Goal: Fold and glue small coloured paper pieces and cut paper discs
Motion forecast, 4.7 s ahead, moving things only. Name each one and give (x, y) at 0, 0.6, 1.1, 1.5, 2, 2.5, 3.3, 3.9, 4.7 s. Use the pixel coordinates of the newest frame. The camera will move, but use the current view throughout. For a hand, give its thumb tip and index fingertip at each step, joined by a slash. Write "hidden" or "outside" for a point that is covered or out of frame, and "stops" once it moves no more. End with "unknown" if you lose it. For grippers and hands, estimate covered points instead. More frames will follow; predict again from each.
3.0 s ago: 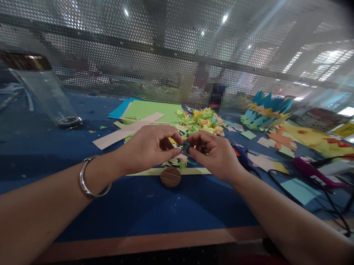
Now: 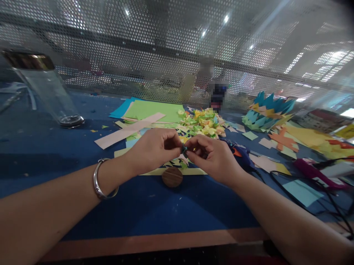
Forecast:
small blue folded paper flower: (184, 149) (186, 147) (185, 147) (187, 146) (185, 147) (184, 148) (182, 140) stops
dark blue hot glue gun: (241, 153) (241, 153) (241, 153) (241, 153) (241, 153) (241, 153) (241, 153) (240, 144) (265, 125)
left hand: (181, 150)/(180, 151) (182, 149)/(184, 150) (180, 148)/(183, 150) (180, 147)/(182, 149) (179, 148)/(180, 151) (176, 150)/(176, 153) (178, 142)/(177, 144) stops
right hand: (189, 154)/(186, 151) (191, 149)/(188, 151) (191, 149)/(188, 150) (191, 149)/(188, 150) (191, 148)/(188, 150) (189, 150)/(185, 152) (240, 152)/(246, 152) (245, 152)/(247, 155) (249, 140)/(256, 147)

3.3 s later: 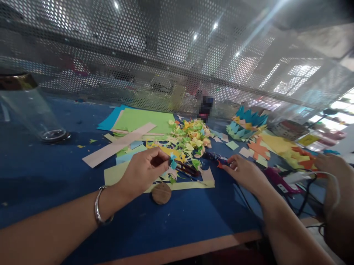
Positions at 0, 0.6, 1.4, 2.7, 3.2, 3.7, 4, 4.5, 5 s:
small blue folded paper flower: (173, 160) (171, 160) (173, 160) (177, 164) (178, 166) (178, 166) (178, 166) (155, 132) (149, 146)
dark blue hot glue gun: (218, 160) (223, 159) (242, 146) (220, 174) (220, 175) (220, 176) (222, 174) (231, 156) (219, 159)
left hand: (169, 163)/(168, 165) (168, 163)/(167, 164) (168, 162)/(169, 163) (172, 165)/(174, 169) (172, 166)/(173, 170) (172, 167)/(172, 172) (174, 166)/(174, 171) (151, 138)/(153, 133) (144, 151)/(146, 148)
right hand: (224, 165)/(228, 164) (227, 166)/(229, 167) (230, 158)/(235, 163) (208, 185)/(205, 186) (209, 185)/(207, 190) (209, 186)/(207, 191) (209, 185)/(211, 192) (224, 161)/(232, 173) (209, 161)/(212, 164)

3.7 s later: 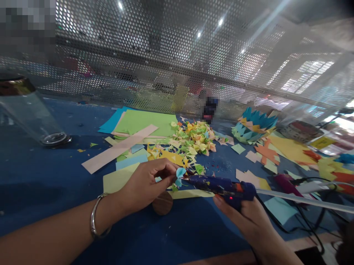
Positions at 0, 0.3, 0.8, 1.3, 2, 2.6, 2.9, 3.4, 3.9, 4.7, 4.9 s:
small blue folded paper flower: (180, 175) (180, 175) (155, 139) (153, 152) (155, 154) (157, 162) (160, 166) (160, 170) (161, 172) stops
dark blue hot glue gun: (228, 189) (230, 188) (239, 164) (228, 169) stops
tiny pale yellow paper flower centre: hidden hidden hidden hidden hidden (159, 165) (162, 170) (163, 174) (163, 176) stops
left hand: (174, 176)/(174, 181) (176, 176)/(176, 181) (151, 146)/(153, 141) (145, 158)/(147, 155) (140, 160)/(144, 156) (148, 165)/(150, 166) (151, 169)/(155, 171) (152, 170)/(155, 172) (153, 173)/(155, 176) stops
right hand: (214, 199)/(212, 202) (215, 197)/(217, 205) (230, 169)/(239, 182) (214, 169)/(218, 171) (164, 174)/(160, 174) (163, 167)/(163, 167) (163, 169)/(163, 168) (161, 174)/(164, 174) (160, 175)/(164, 176) stops

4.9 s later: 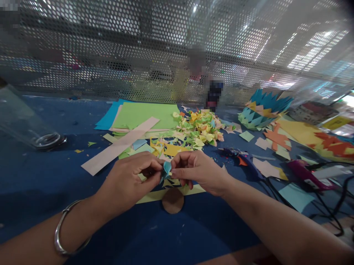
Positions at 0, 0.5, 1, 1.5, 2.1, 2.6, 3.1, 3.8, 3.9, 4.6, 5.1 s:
small blue folded paper flower: (167, 169) (164, 164) (165, 160) (212, 125) (212, 125) (212, 125) (176, 156) (183, 141) (184, 139) (191, 124) (191, 124)
left hand: (161, 172)/(163, 176) (165, 166)/(158, 167) (166, 165)/(157, 168) (157, 154)/(153, 158) (173, 200)/(168, 191) (170, 190)/(184, 175) (160, 163)/(161, 166) (138, 148)/(140, 143) (138, 154)/(138, 154) (146, 179)/(142, 171) (149, 171)/(148, 163)
right hand: (168, 177)/(173, 173) (170, 164)/(171, 164) (169, 168)/(174, 170) (216, 113)/(215, 115) (183, 184)/(185, 188) (178, 194)/(180, 195) (182, 161)/(180, 158) (189, 143)/(183, 143) (195, 129)/(189, 129) (186, 162)/(183, 164) (185, 157)/(184, 150)

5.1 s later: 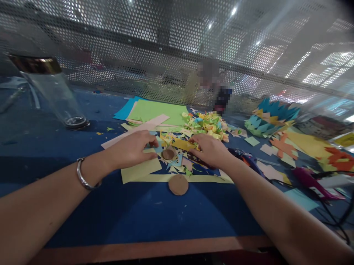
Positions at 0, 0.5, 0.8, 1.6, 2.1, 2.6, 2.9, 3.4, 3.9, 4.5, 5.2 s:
large brown cardboard disc: (178, 185) (178, 185) (178, 185) (178, 185) (178, 185) (178, 177) (179, 162) (181, 155) (182, 148) (175, 149) (178, 147)
bright yellow paper scrap: (184, 145) (183, 145) (185, 134) (194, 151) (189, 161) (192, 160) stops
light blue paper rectangle: (155, 146) (155, 146) (155, 146) (155, 146) (150, 150) (160, 148) (164, 168) (165, 160) (165, 147) (167, 138) (166, 140)
left hand: (158, 154)/(157, 148) (159, 156)/(158, 149) (159, 156)/(159, 150) (141, 135)/(140, 135) (151, 150)/(146, 145) (163, 147)/(161, 138) (169, 166)/(178, 161) (173, 154)/(177, 142) (180, 150)/(177, 147) (174, 143)/(174, 139) (171, 142)/(177, 144)
right hand: (191, 149)/(189, 143) (189, 146)/(189, 144) (193, 136)/(194, 139) (197, 147)/(200, 151) (188, 158)/(190, 158) (180, 178)/(185, 176) (181, 163)/(187, 161) (181, 157)/(189, 152) (182, 151)/(189, 144) (177, 162)/(178, 140) (175, 159)/(185, 141)

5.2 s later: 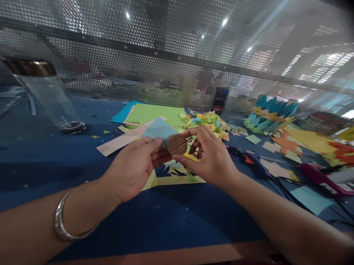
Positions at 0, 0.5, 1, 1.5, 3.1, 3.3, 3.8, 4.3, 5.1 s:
large brown cardboard disc: (176, 145) (177, 145) (178, 144) (175, 148) (172, 156) (175, 155) (167, 143) (173, 152) (173, 142)
light blue paper rectangle: (160, 132) (160, 135) (160, 134) (162, 136) (169, 140) (171, 138) (166, 128) (175, 136) (167, 126)
black thread snips: (207, 160) (207, 160) (207, 160) (207, 160) (207, 160) (207, 160) (207, 160) (207, 161) (197, 131)
left hand: (167, 139)/(174, 141) (168, 143)/(169, 145) (175, 145)/(164, 151) (170, 140)/(173, 152) (176, 157)/(175, 160) (181, 158)/(182, 155) (173, 145)/(167, 150) (179, 154)/(181, 150) (179, 143)/(175, 145)
right hand: (173, 157)/(182, 138) (172, 156)/(185, 140) (173, 155)/(186, 140) (174, 161)/(181, 140) (178, 156)/(182, 145) (179, 153)/(187, 152) (212, 151)/(216, 155) (211, 159)/(209, 160) (202, 139)/(205, 136)

